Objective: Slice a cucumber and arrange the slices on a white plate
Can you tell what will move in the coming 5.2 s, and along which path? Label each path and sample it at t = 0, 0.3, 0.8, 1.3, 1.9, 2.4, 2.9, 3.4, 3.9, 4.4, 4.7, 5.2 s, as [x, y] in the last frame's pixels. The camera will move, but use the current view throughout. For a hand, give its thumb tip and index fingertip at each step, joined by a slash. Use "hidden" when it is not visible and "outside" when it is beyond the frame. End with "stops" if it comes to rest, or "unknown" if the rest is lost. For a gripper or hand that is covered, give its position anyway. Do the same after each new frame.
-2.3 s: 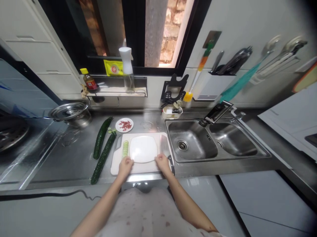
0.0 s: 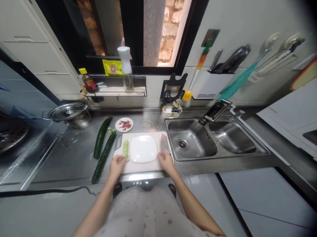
thin cucumber slice: [126, 158] [135, 152] [140, 152] [140, 150] [139, 141] [141, 141] stops
left hand: [127, 157]/[124, 158] [134, 149]/[133, 148] [138, 147]/[136, 145] [139, 145]/[139, 143] [142, 144]/[138, 138] [141, 143]/[140, 138] [140, 140]/[141, 137] stops
right hand: [159, 154]/[158, 156] [149, 148]/[148, 148] [142, 147]/[141, 148] [142, 146]/[141, 148] [144, 145]/[143, 146] [144, 144]/[143, 146] [145, 142]/[145, 142] stops

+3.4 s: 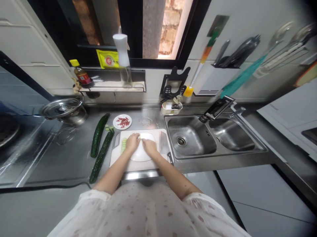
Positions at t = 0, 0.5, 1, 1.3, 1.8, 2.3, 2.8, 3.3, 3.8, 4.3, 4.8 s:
left hand: [139, 138]/[139, 135] [139, 137]/[140, 134] [139, 137]/[140, 134] [139, 137]/[140, 134] [139, 137]/[140, 134] [138, 137]/[139, 134] [139, 137]/[139, 134] [139, 137]/[140, 135] [136, 139]/[136, 135] [120, 153]/[119, 150] [122, 155]/[120, 154]
right hand: [144, 142]/[143, 141] [143, 141]/[142, 139] [143, 141]/[142, 139] [143, 141]/[142, 139] [143, 140]/[143, 140] [144, 140]/[144, 141] [143, 141]/[144, 142] [143, 140]/[144, 141] [144, 144]/[144, 142] [150, 152]/[148, 150] [150, 152]/[148, 151]

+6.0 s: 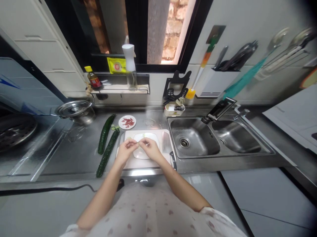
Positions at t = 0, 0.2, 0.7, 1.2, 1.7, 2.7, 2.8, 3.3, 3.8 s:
thin cucumber slice: [138, 144] [140, 143] [141, 144] [141, 145] [141, 146] [144, 135] stops
left hand: [139, 144]/[136, 143] [137, 141]/[136, 146] [139, 140]/[140, 144] [140, 143]/[137, 141] [141, 143]/[137, 141] [143, 138]/[142, 135] stops
right hand: [140, 142]/[139, 144] [142, 141]/[141, 142] [144, 142]/[143, 143] [143, 143]/[143, 145] [143, 143]/[143, 145] [149, 135]/[147, 136] stops

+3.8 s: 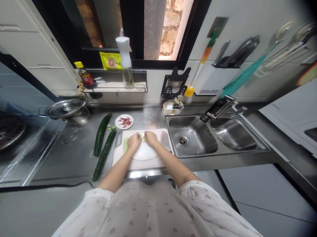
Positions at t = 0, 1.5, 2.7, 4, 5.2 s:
thin cucumber slice: hidden hidden hidden [126, 151] [136, 148]
left hand: [139, 137]/[139, 137] [141, 136]/[139, 136] [141, 136]/[141, 137] [122, 152]/[120, 152] [135, 147]/[134, 146]
right hand: [146, 135]/[145, 135] [148, 135]/[148, 134] [152, 144]/[151, 145] [152, 150]/[150, 151] [141, 147]/[139, 145]

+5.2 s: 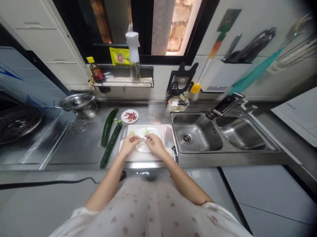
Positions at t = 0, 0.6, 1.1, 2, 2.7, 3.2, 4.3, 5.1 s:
thin cucumber slice: [141, 140] [148, 136] [148, 136] [147, 135] [151, 138] [151, 138] [156, 138] [155, 140]
left hand: [141, 139]/[139, 138] [144, 137]/[143, 142] [148, 137]/[147, 138] [148, 138]/[147, 135] [151, 136]/[149, 132] [152, 137]/[149, 133] [153, 137]/[154, 134] [153, 138]/[154, 135]
right hand: [146, 140]/[145, 137] [150, 136]/[149, 137] [149, 138]/[147, 139] [150, 137]/[149, 139] [152, 136]/[152, 139] [153, 137]/[152, 140] [158, 139]/[157, 140] [158, 143]/[157, 144]

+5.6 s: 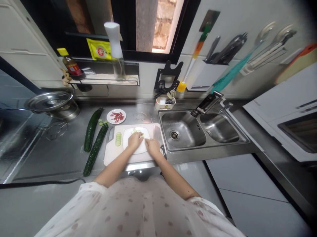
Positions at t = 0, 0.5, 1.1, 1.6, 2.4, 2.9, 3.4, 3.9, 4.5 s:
left hand: [142, 137]/[142, 134] [143, 136]/[142, 134] [143, 136]/[143, 134] [142, 137]/[142, 136] [124, 147]/[124, 144] [118, 143]/[114, 143] [117, 143]/[117, 142] [119, 142]/[116, 141] [120, 139]/[118, 135]
right hand: [146, 142]/[146, 142] [147, 141]/[147, 141] [147, 141]/[146, 141] [149, 141]/[147, 142] [142, 146]/[140, 145] [142, 146]/[140, 145] [142, 145]/[140, 144] [141, 144]/[139, 143] [138, 139]/[136, 137]

